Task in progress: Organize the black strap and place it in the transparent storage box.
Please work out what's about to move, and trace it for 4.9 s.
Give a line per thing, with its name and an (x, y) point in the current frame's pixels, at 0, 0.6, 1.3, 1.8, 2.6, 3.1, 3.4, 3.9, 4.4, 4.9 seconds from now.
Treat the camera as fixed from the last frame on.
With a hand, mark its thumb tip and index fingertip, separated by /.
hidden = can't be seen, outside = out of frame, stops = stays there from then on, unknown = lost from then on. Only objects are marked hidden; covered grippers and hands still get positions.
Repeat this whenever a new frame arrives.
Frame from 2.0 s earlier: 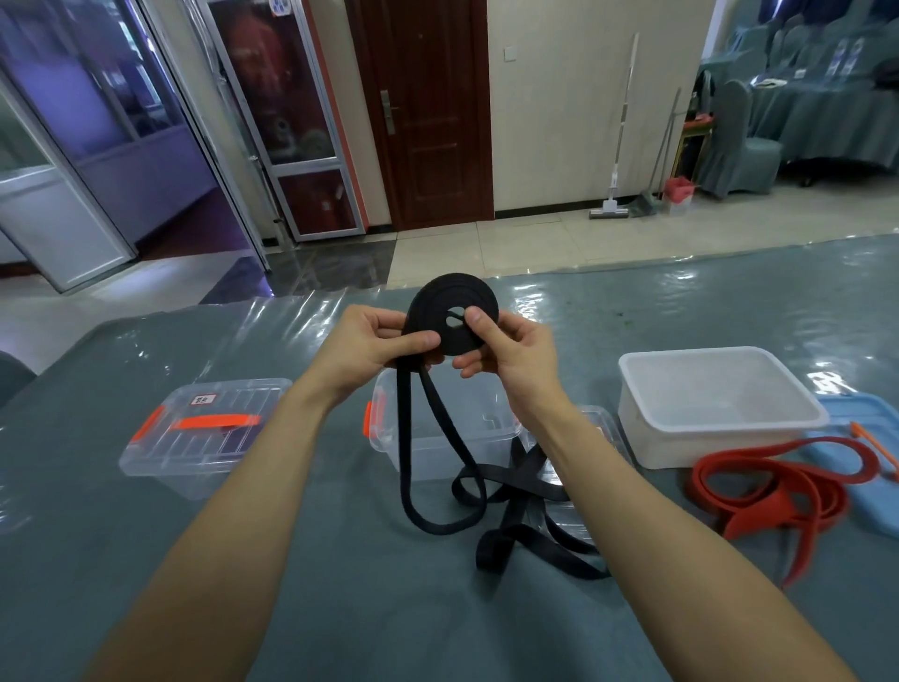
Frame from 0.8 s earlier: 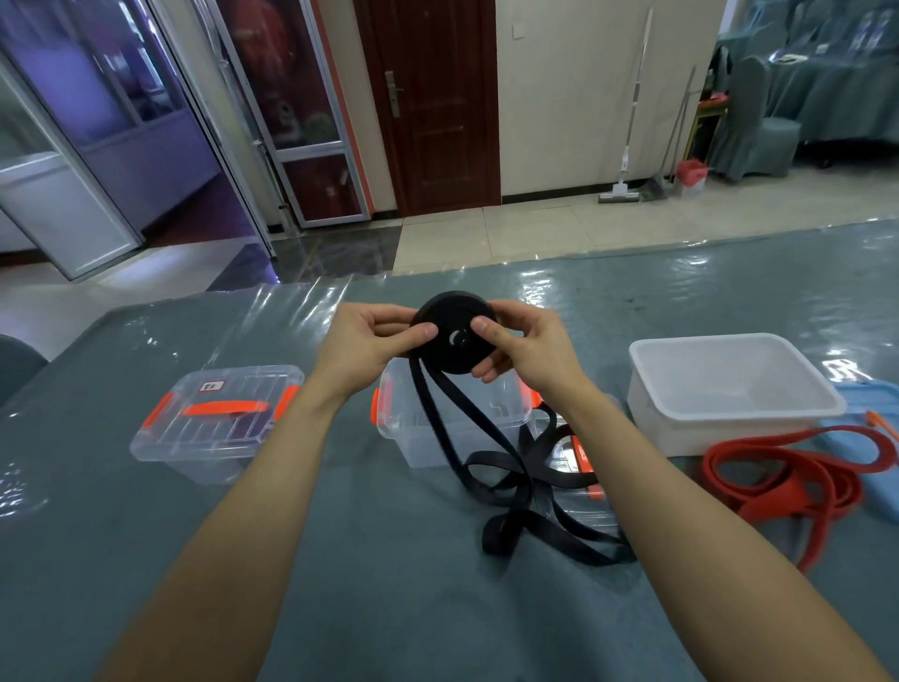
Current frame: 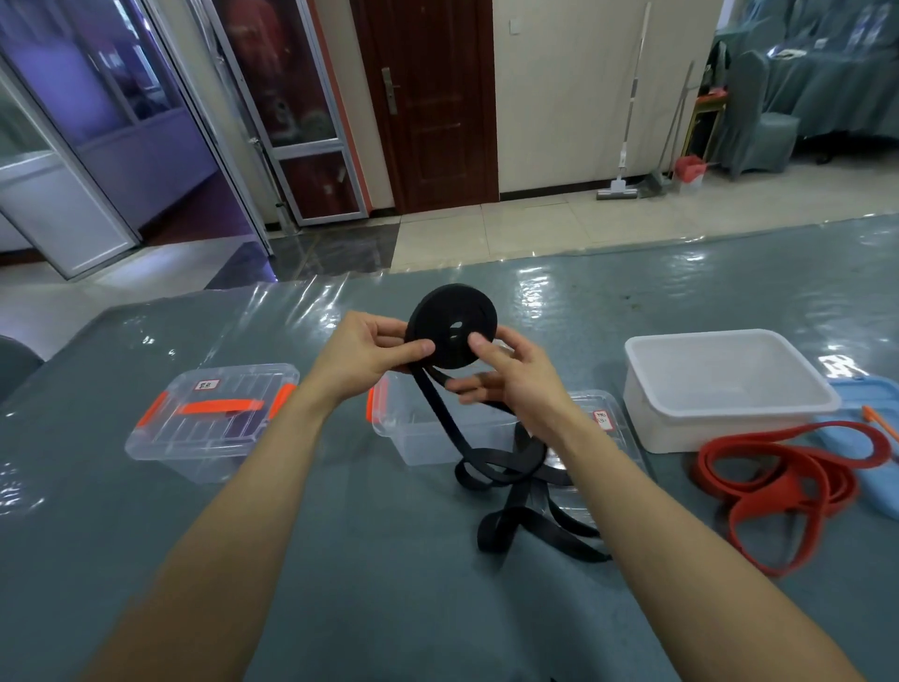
black strap (narrower): (451, 345) (420, 403) (440, 354) (415, 422) (426, 383) (423, 392) (421, 400) (461, 373) (459, 379) (434, 397)
left hand: (431, 348)/(431, 336) (410, 377)/(412, 371) (416, 349)/(425, 346) (420, 402)/(409, 404) (408, 376)/(411, 363) (412, 378)/(411, 373) (413, 385)/(412, 383) (382, 381)/(374, 377) (363, 364)/(381, 377) (419, 381)/(422, 371)
right hand: (471, 338)/(468, 334) (435, 389)/(423, 335) (456, 339)/(460, 298) (432, 406)/(427, 372) (462, 359)/(452, 360) (419, 442)/(429, 324) (424, 439)/(437, 356) (464, 414)/(486, 341) (462, 420)/(481, 342) (445, 433)/(451, 351)

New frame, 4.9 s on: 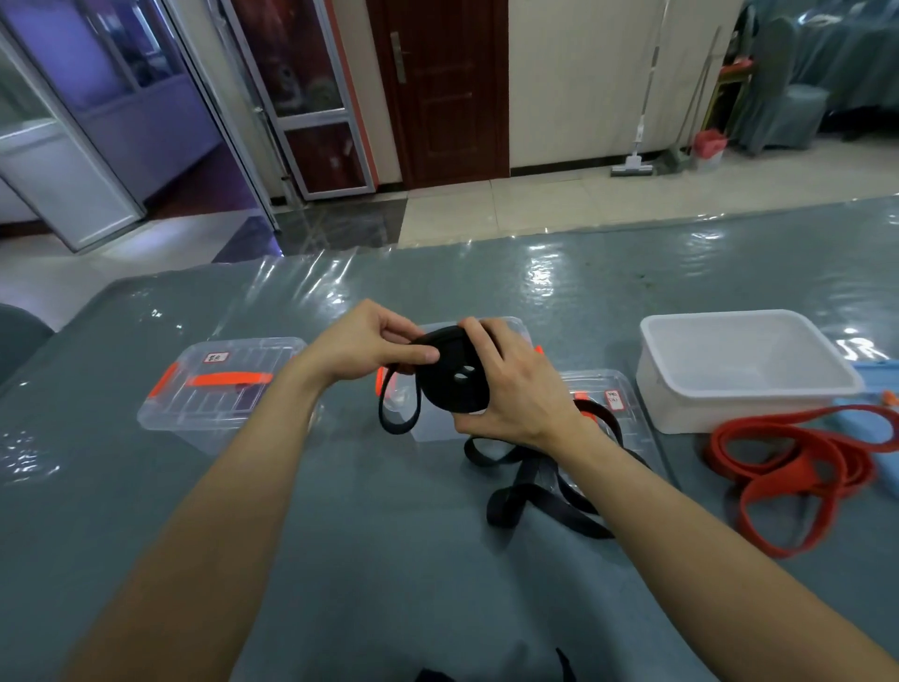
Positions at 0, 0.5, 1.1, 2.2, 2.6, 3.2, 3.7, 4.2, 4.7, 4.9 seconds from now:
black strap (narrower): (448, 371) (441, 386) (405, 392) (408, 346) (451, 336) (457, 385) (459, 403) (451, 401) (456, 392) (456, 392)
left hand: (433, 355)/(435, 345) (424, 380)/(430, 366) (390, 389)/(399, 375) (369, 331)/(369, 331) (405, 346)/(418, 326) (441, 389)/(433, 391) (440, 408)/(440, 395) (433, 400)/(441, 391) (439, 394)/(446, 387) (438, 394)/(445, 392)
right hand: (459, 408)/(466, 325) (453, 376)/(453, 363) (421, 403)/(427, 392) (422, 362)/(424, 361) (461, 349)/(463, 352) (461, 391)/(475, 391) (463, 407)/(480, 422) (455, 426)/(478, 383) (453, 420)/(487, 378) (452, 420)/(488, 380)

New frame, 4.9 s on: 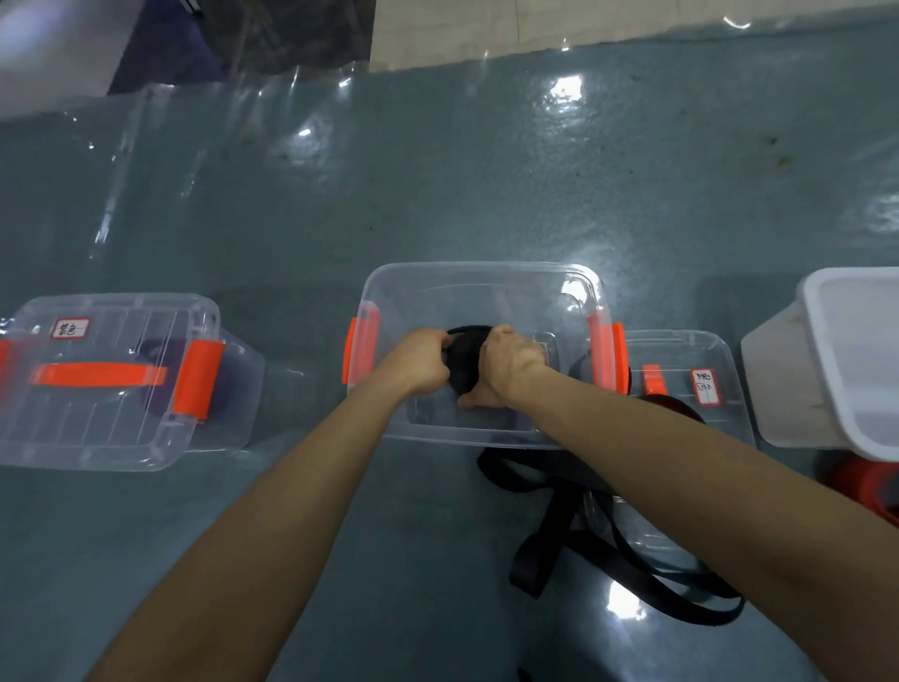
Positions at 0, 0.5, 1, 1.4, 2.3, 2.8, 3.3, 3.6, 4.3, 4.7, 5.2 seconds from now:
black strap (wider): (573, 513) (573, 513) (596, 479) (601, 549) outside (272, 636) (325, 654) (321, 618) (358, 586) (330, 606) outside
left hand: (438, 362)/(447, 352) (482, 470)/(479, 414) (462, 453)/(481, 415) (480, 564)/(482, 539) outside outside/(178, 541) (334, 595)/(333, 567) (117, 506)/(128, 514) (413, 644)/(417, 603) (321, 679)/(312, 668) (365, 582)/(359, 509)
right hand: (459, 402)/(511, 332) (537, 347)/(525, 334) (587, 552)/(624, 476) (638, 559)/(646, 550) (377, 643)/(395, 579) (401, 623)/(391, 598) (482, 621)/(476, 619) (581, 569)/(573, 558) (545, 537)/(556, 497) (441, 523)/(455, 488) (332, 645)/(359, 585)

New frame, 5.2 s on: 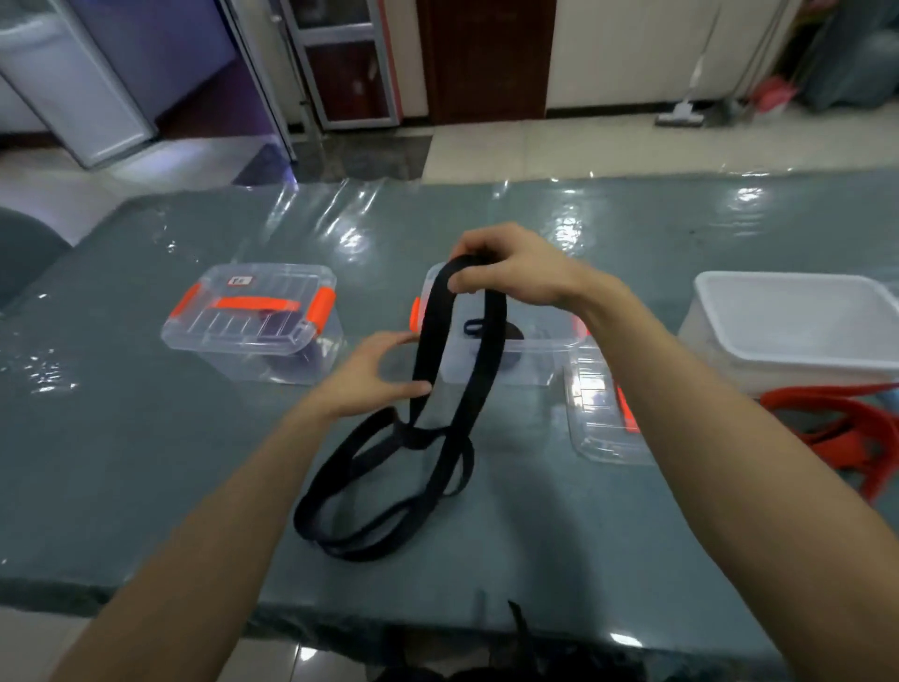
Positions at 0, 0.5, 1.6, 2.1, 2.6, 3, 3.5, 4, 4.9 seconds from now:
black strap (wider): (419, 429) (436, 354) (531, 395) (503, 374) (515, 365) (445, 349) (475, 349) (477, 375) (488, 413)
left hand: (427, 391)/(428, 351) (394, 160)/(387, 164) (537, 246)/(540, 257) (526, 193)/(526, 204) (527, 258)/(530, 257) (497, 193)/(481, 172) (501, 177)/(505, 158) (508, 313)/(510, 299) (522, 381)/(529, 363)
right hand: (450, 285)/(457, 284) (557, 159)/(561, 182) (564, 247)/(559, 240) (572, 224)/(567, 231) (628, 177)/(592, 162) (572, 142)/(572, 139) (560, 121)/(547, 110) (567, 300)/(558, 288) (537, 402)/(539, 386)

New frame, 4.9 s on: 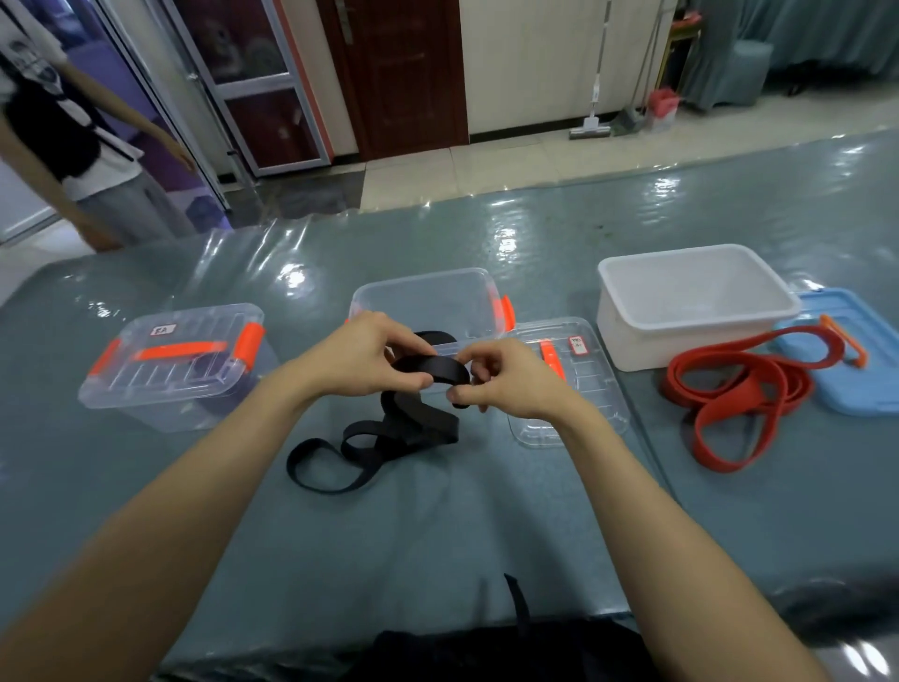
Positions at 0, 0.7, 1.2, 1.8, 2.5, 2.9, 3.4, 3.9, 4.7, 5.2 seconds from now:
black strap (wider): (407, 415) (437, 406) (425, 414) (436, 387) (414, 392) (373, 322) (302, 347) (316, 366) (343, 346) (329, 368)
left hand: (431, 378)/(440, 362) (457, 365)/(465, 336) (437, 380)/(450, 361) (435, 349)/(431, 326) (419, 360)/(426, 327) (354, 289)/(329, 270) (289, 292)/(272, 268) (317, 344)/(298, 315) (339, 330)/(333, 288) (327, 357)/(340, 332)
right hand: (453, 397)/(452, 382) (476, 363)/(466, 350) (445, 405)/(454, 385) (455, 349)/(454, 331) (436, 358)/(433, 330) (382, 266)/(382, 235) (304, 286)/(309, 237) (339, 331)/(338, 309) (358, 314)/(359, 291) (342, 361)/(341, 336)

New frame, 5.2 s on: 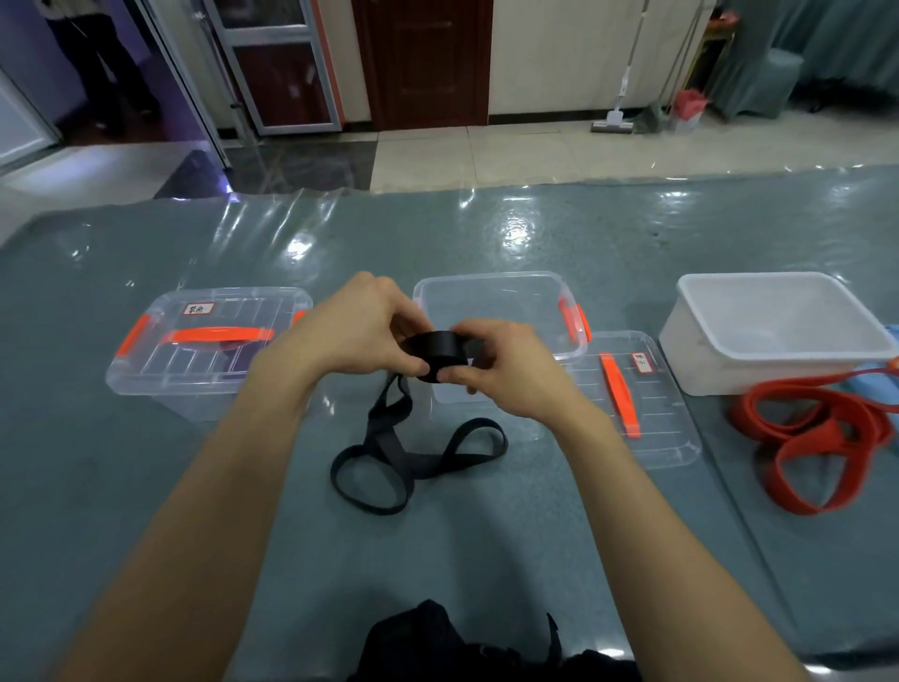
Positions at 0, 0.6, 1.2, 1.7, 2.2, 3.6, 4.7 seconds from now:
black strap (wider): (426, 382) (434, 388) (431, 356) (426, 369) (419, 350) (437, 352) (429, 344)
left hand: (423, 369)/(439, 342) (438, 370)/(445, 337) (427, 337)/(423, 297) (412, 368)/(420, 320) (407, 347)/(405, 296) (431, 362)/(433, 310) (413, 343)/(414, 297)
right hand: (440, 375)/(444, 349) (456, 381)/(464, 326) (453, 343)/(452, 315) (445, 350)/(447, 322) (439, 334)/(440, 302) (450, 348)/(451, 316) (451, 346)/(448, 313)

